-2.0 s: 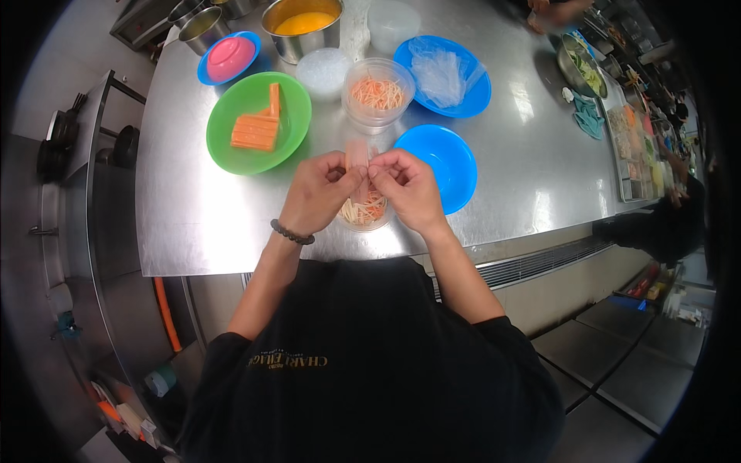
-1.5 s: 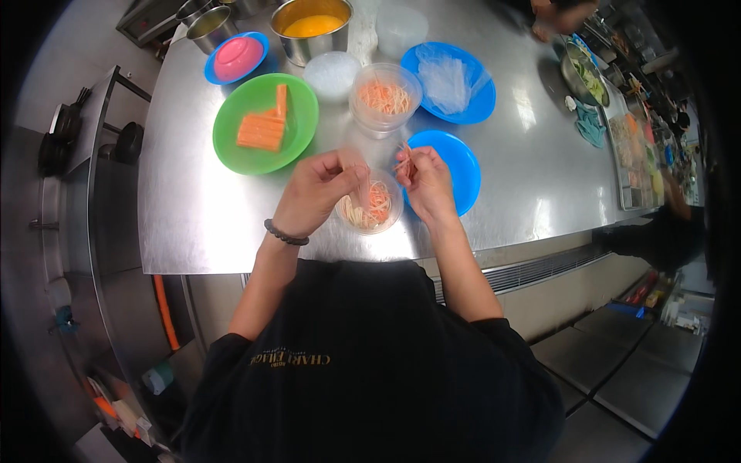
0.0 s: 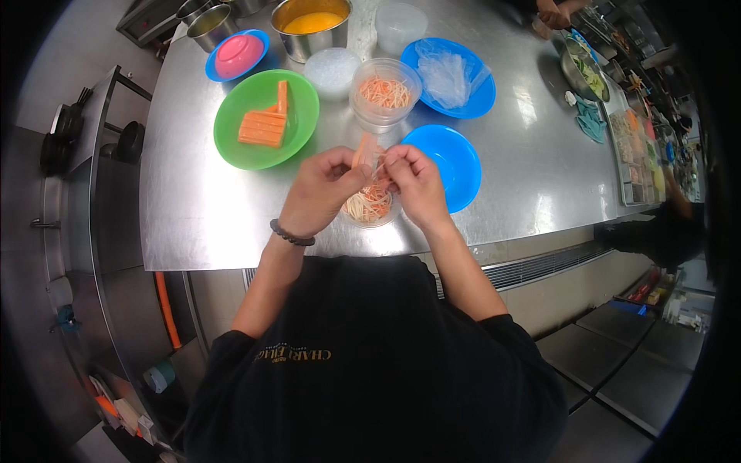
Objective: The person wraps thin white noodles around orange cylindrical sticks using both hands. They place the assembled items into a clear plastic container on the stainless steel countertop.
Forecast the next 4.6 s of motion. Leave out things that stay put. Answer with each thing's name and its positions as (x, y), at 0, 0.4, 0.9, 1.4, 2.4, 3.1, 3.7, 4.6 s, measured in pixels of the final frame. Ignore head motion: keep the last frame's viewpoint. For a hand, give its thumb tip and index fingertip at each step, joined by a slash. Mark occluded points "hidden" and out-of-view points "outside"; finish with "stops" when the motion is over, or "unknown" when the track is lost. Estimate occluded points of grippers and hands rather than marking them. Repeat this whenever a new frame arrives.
left hand: (369, 169)/(370, 172) (374, 170)/(374, 171) (370, 170)/(371, 171) (372, 169)/(374, 169) (375, 166)/(377, 162) (368, 177)/(370, 176) (368, 176)/(370, 173) (359, 186)/(365, 165)
right hand: (387, 160)/(384, 159) (382, 169)/(379, 164) (395, 156)/(394, 155) (381, 166)/(379, 166) (383, 165)/(380, 164) (409, 154)/(407, 151) (382, 174)/(379, 172) (392, 168)/(391, 168)

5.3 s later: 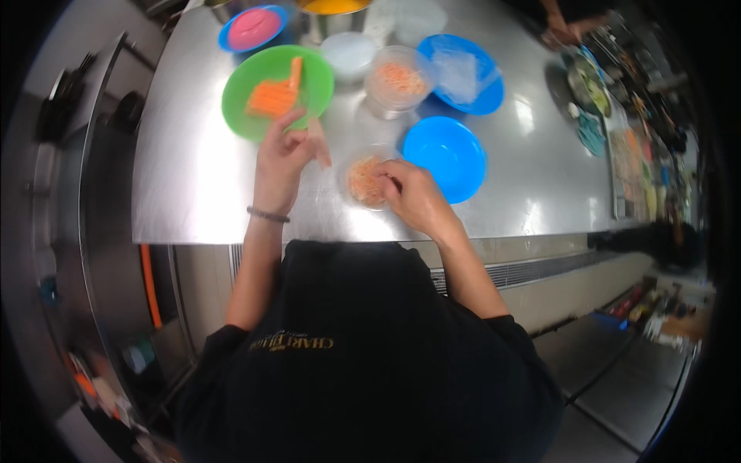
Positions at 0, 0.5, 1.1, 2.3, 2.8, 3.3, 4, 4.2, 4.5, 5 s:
unrolled pale orange crab stick strip: (318, 141) (332, 143) (348, 146) (373, 150) (363, 146) (373, 146) (350, 158) (355, 159) (364, 160) (370, 155)
left hand: (311, 146)/(301, 118) (358, 172)/(357, 157) (344, 154)/(348, 156) (377, 165)/(377, 165) (365, 164)/(358, 163) (371, 164)/(371, 164) (352, 174)/(350, 175) (359, 169)/(358, 172) (361, 164)/(362, 164) (368, 169)/(367, 167)
right hand: (375, 180)/(372, 177) (370, 163)/(366, 167) (371, 195)/(370, 191) (435, 149)/(436, 144) (376, 166)/(375, 163) (383, 164)/(379, 162) (362, 173)/(358, 174) (376, 168)/(377, 162) (399, 157)/(396, 150) (383, 164)/(378, 163)

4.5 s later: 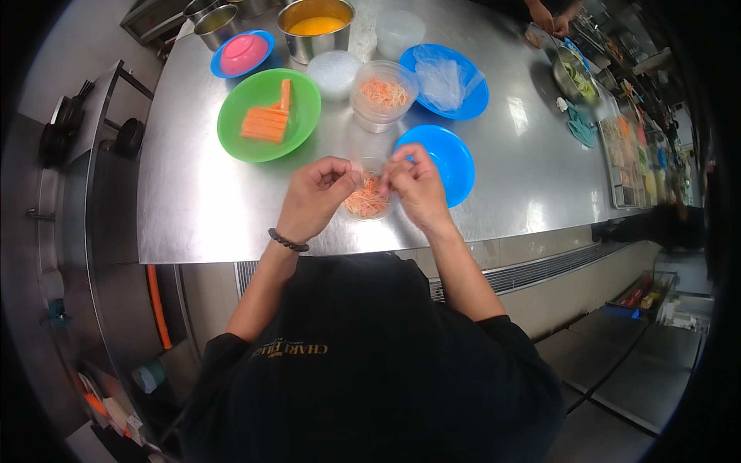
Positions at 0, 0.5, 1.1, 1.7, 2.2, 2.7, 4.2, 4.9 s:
unrolled pale orange crab stick strip: (358, 172) (364, 167) (368, 169) (371, 170) (370, 168) (342, 179) (371, 167) (367, 173)
left hand: (355, 177)/(356, 177) (363, 181)/(362, 179) (367, 181)/(367, 178) (369, 176)/(370, 173) (363, 174)/(361, 176) (345, 181)/(344, 184) (367, 174)/(364, 171) (369, 186)/(366, 186)
right hand: (392, 168)/(389, 162) (377, 176)/(373, 175) (377, 174)/(374, 175) (387, 167)/(382, 170) (384, 170)/(381, 172) (376, 191)/(373, 185) (380, 171)/(376, 169) (381, 180)/(375, 175)

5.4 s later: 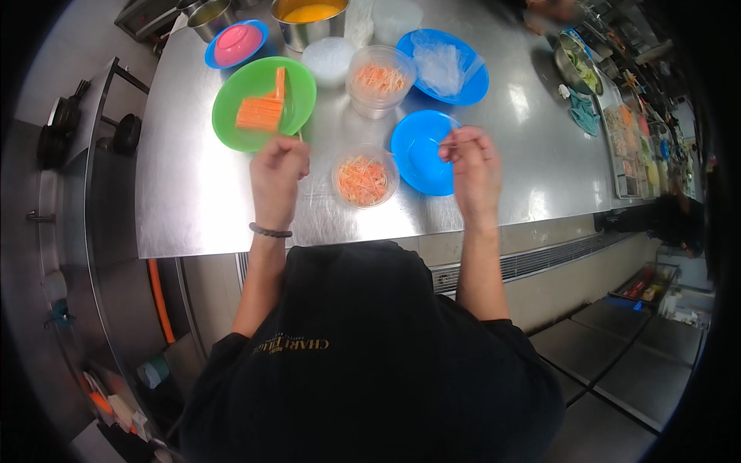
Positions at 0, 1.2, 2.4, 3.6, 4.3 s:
clear plastic tub of shredded crab stick: (364, 178) (378, 56) (394, 65) stops
empty clear plastic tub: (397, 20) (397, 20) (383, 16) (371, 22) (380, 20)
left hand: (321, 157)/(326, 159) (269, 106)/(269, 107) (367, 21)/(365, 21) (353, 3)/(351, 4) (354, 7)/(356, 8)
right hand: (448, 139)/(443, 139) (408, 93)/(414, 74) (480, 220)/(480, 215) (488, 199)/(486, 198) (415, 24)/(417, 24)

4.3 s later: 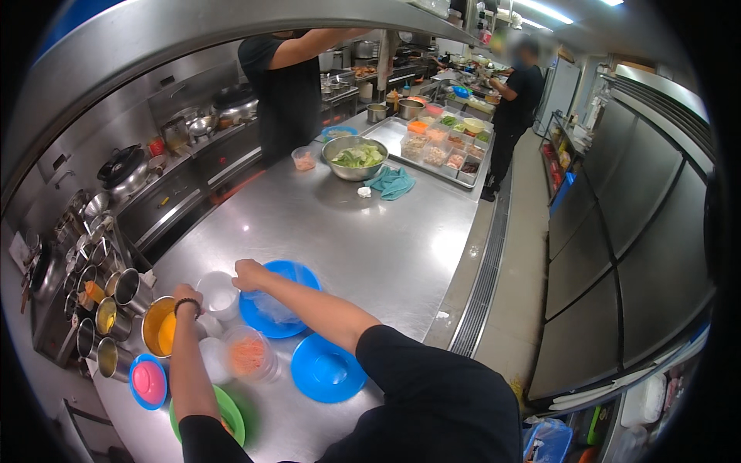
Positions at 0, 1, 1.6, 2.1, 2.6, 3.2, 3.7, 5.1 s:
empty clear plastic tub: (218, 294) (214, 299) (498, 242) (508, 282) (298, 438) stops
orange crab stick: hidden hidden hidden hidden hidden (197, 386) (190, 378) (322, 368)
pair of orange crab sticks: hidden hidden hidden hidden hidden (197, 387) (192, 379) (338, 370)
left hand: (195, 294)/(197, 293) (190, 303)/(192, 306) (203, 314)/(205, 297) (166, 393)/(167, 387) (219, 387)/(210, 390) (204, 394)/(203, 390) (194, 389)/(189, 383) (329, 373)/(309, 354)
right hand: (240, 277)/(241, 272) (225, 280)/(227, 277) (503, 274)/(493, 278) (524, 296)/(513, 299) (333, 439)/(324, 429) (330, 433)/(312, 415) (342, 433)/(324, 415) (356, 376)/(354, 366)

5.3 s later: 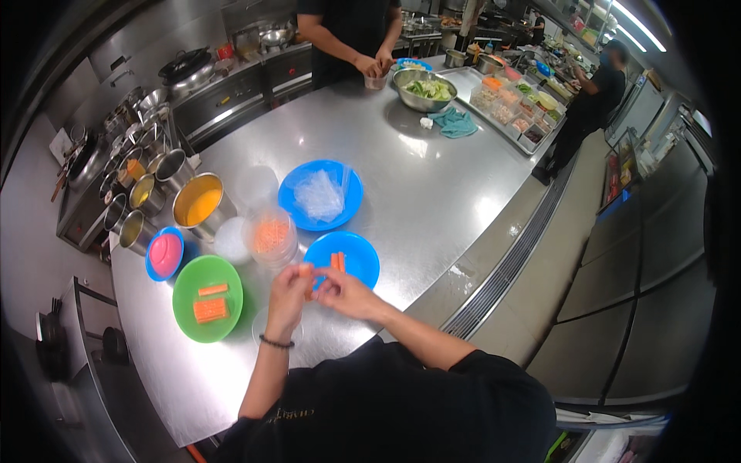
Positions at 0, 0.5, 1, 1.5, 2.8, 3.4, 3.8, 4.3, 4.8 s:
orange crab stick: (308, 281) (268, 318) (264, 321) (282, 323) (267, 331) (268, 332) (275, 328) (270, 329) (266, 325)
left hand: (309, 275)/(311, 267) (269, 321)/(270, 313) (261, 323)/(264, 311) (273, 320)/(275, 309) (272, 329)/(272, 327) (277, 331)/(277, 325) (272, 326)/(274, 321) (269, 331)/(274, 321) (265, 329)/(267, 315)
right hand: (319, 295)/(316, 286) (276, 324)/(279, 320) (274, 331)/(275, 325) (289, 323)/(286, 321) (283, 333)/(285, 329) (283, 333)/(281, 329) (282, 336)/(280, 327) (282, 332)/(281, 327) (275, 324)/(277, 323)

